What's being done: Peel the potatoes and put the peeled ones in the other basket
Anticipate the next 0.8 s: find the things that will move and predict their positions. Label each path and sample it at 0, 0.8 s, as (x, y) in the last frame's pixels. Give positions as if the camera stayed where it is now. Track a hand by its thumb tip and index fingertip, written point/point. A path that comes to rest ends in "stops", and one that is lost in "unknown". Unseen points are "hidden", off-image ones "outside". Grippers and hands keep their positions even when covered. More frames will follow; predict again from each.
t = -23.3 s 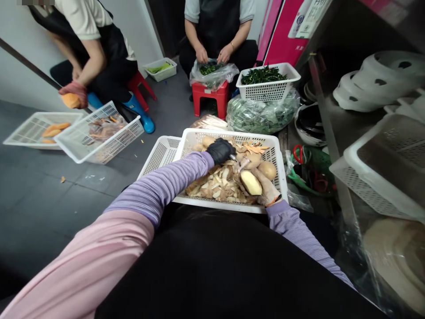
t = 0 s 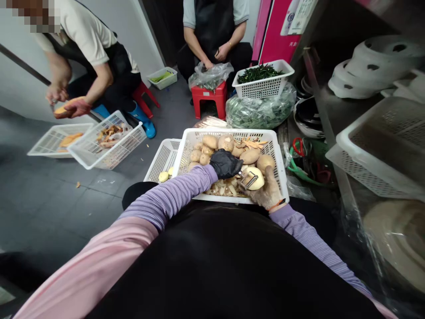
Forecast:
metal vegetable peeler: (248, 178) (234, 162)
left hand: (244, 164)/(232, 166) (227, 150)/(219, 153)
right hand: (261, 164)/(250, 164) (255, 172)/(251, 167)

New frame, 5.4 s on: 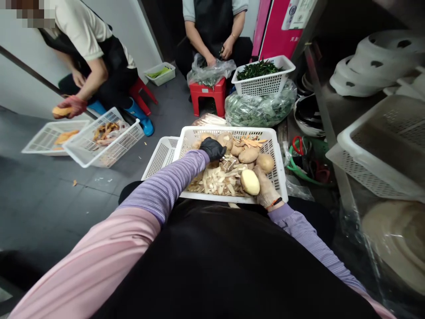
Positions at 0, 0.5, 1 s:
metal vegetable peeler: (227, 163) (234, 166) (237, 160)

